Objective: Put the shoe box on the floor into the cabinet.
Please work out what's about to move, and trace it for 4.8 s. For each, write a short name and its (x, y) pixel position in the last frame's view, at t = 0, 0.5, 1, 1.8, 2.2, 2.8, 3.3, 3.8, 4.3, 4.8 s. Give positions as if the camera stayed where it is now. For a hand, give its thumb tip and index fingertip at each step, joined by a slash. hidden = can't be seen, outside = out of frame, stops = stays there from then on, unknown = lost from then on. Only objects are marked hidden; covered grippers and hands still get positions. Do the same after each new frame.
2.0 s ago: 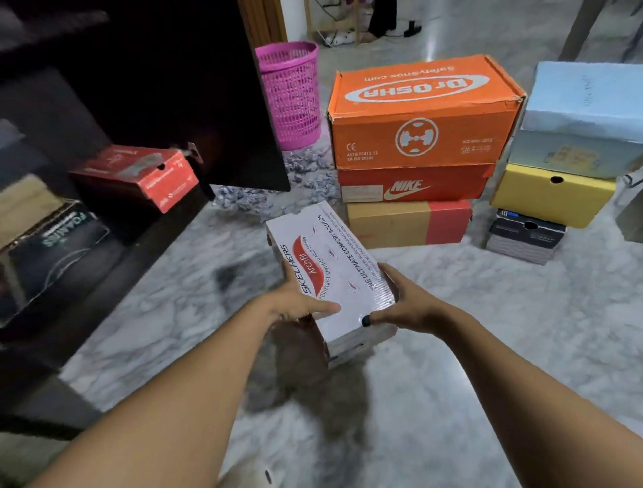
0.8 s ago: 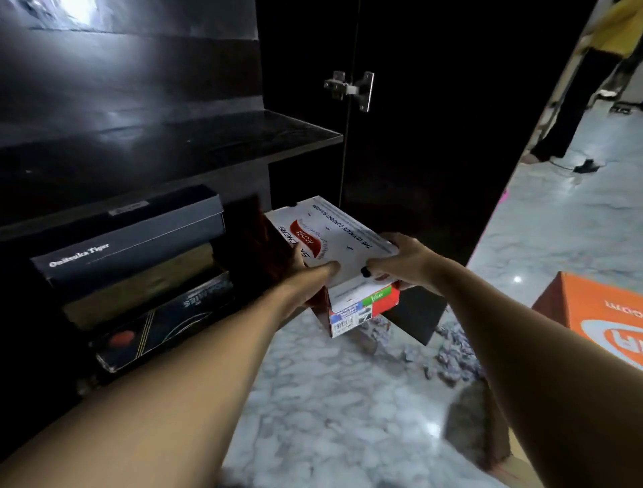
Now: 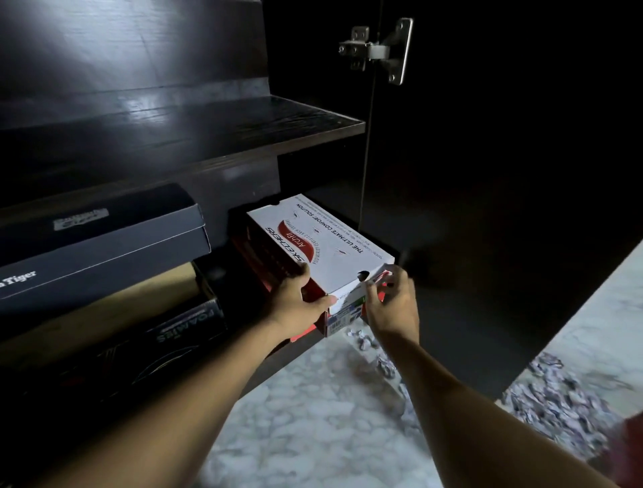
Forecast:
white Skechers shoe box: (316, 258) (293, 235) (289, 226) (311, 241) stops
orange Dr. Osha shoe box: outside outside outside outside outside outside outside outside (96, 168) outside
left hand: (333, 297)/(304, 264) (302, 262)/(283, 236) (344, 252)/(324, 248) outside outside outside outside unknown
right hand: (365, 281)/(380, 273) (334, 259)/(342, 242) (382, 259)/(394, 237) unknown

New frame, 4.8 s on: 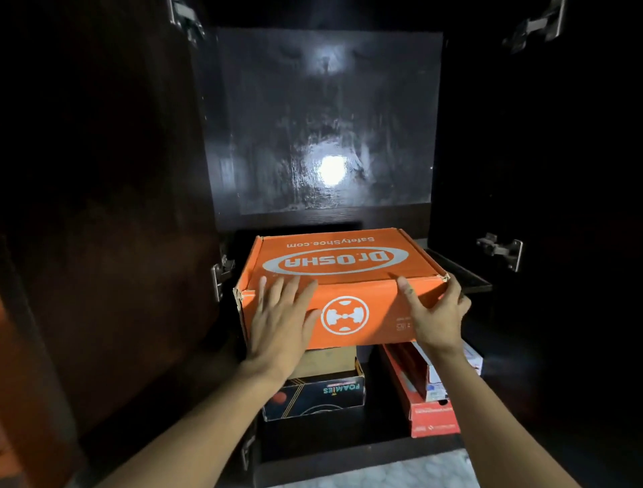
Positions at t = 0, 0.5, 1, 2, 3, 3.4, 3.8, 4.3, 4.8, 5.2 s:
orange Dr. Osha shoe box: (340, 285) (311, 263) (306, 257) (310, 272) stops
red Nike shoe box: outside outside outside outside outside outside outside outside (440, 354) (363, 244)
left hand: (321, 309)/(312, 277) (292, 268)/(287, 240) (295, 271)/(289, 240) outside outside outside outside outside/(493, 465) (355, 262)/(343, 249) (296, 201)/(283, 195)
right hand: (399, 281)/(443, 271) (356, 272)/(384, 238) (363, 269)/(370, 255) outside unknown

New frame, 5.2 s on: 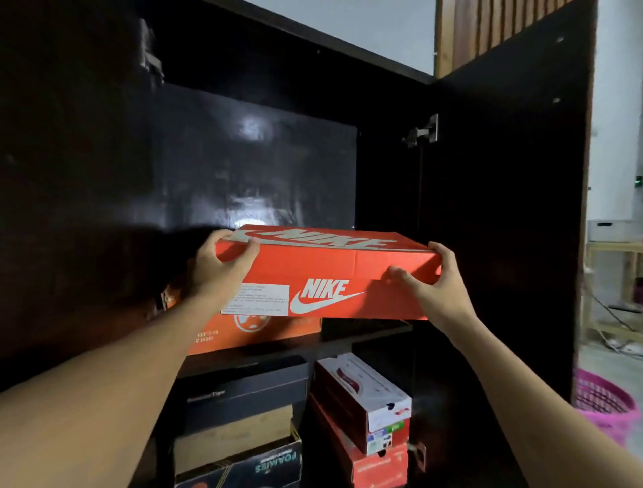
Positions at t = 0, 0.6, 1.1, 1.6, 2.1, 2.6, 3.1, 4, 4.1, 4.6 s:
red Nike shoe box: (330, 274) (270, 253) (249, 248) (246, 247) (236, 261) stops
left hand: (257, 238)/(241, 234) (222, 243)/(196, 218) (236, 265)/(223, 240) (252, 255)/(237, 236) (390, 356)/(383, 356) outside outside outside outside outside
right hand: (391, 268)/(427, 241) (316, 251)/(345, 238) (292, 248)/(315, 235) (309, 253)/(324, 243) (429, 360)/(440, 348) outside outside unknown

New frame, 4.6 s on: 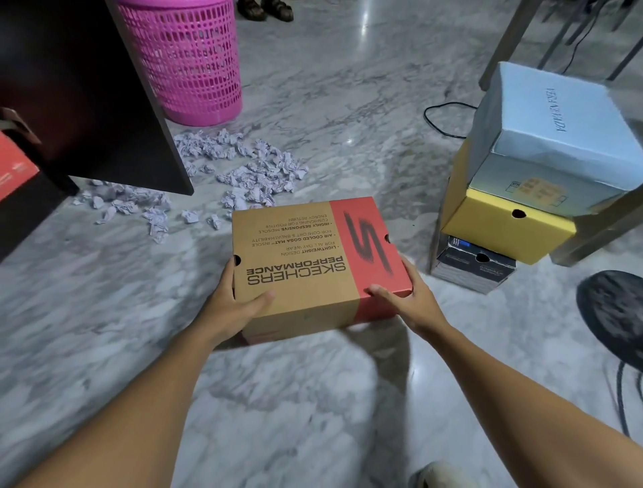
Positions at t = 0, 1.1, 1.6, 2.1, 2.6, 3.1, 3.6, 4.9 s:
tan and red Skechers shoe box: (316, 267) outside hidden hidden hidden hidden hidden hidden
left hand: (277, 289)/(242, 253) outside unknown
right hand: (370, 289)/(389, 255) (33, 132)/(41, 36) unknown

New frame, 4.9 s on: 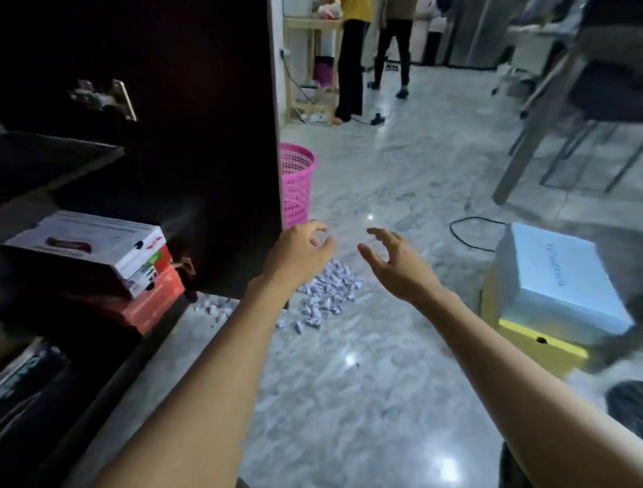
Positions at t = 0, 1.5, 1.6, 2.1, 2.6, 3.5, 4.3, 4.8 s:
light blue shoe box: (558, 284) (563, 295) (563, 296) (517, 312) (415, 318) (419, 344) (390, 338) (246, 251)
yellow Lace Lynelle shoe box: (532, 344) (539, 350) (539, 352) (500, 378) (419, 389) (444, 417) stops
small black shoe box: hidden (518, 377) (518, 379) (481, 404) (407, 413) (397, 419) stops
left hand: (337, 237)/(332, 230) (505, 362)/(484, 327) (505, 363)/(484, 328) (467, 387)/(446, 356) (390, 401)/(364, 379) (380, 331)/(341, 307) (340, 324)/(307, 294) (160, 228)/(125, 211)
right hand: (360, 245)/(368, 229) (526, 372)/(569, 367) (526, 374)/(568, 368) (486, 399)/(525, 383) (407, 404)/(436, 371) (432, 332)/(429, 314) (391, 306)/(385, 278) (287, 208)/(285, 183)

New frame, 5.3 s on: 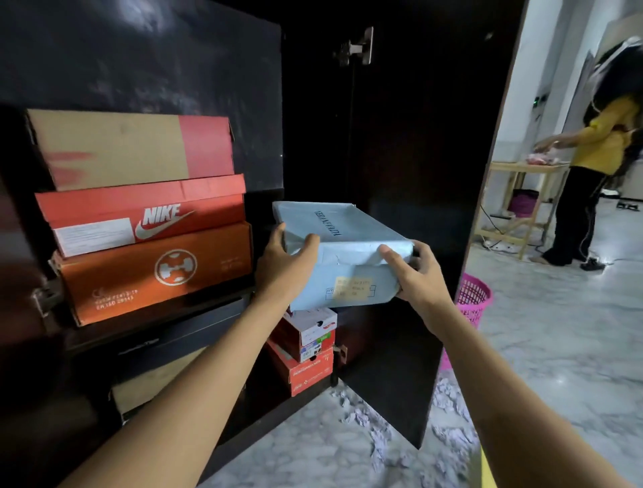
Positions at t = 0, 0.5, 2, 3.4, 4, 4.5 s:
light blue shoe box: (340, 254) (318, 247) (289, 236) stops
yellow Lace Lynelle shoe box: (487, 471) hidden hidden outside outside outside
left hand: (315, 236)/(305, 227) (303, 241)/(297, 233) (319, 258)/(312, 253) outside outside outside
right hand: (383, 247)/(397, 243) (356, 237)/(360, 234) (348, 265)/(354, 254) outside outside outside

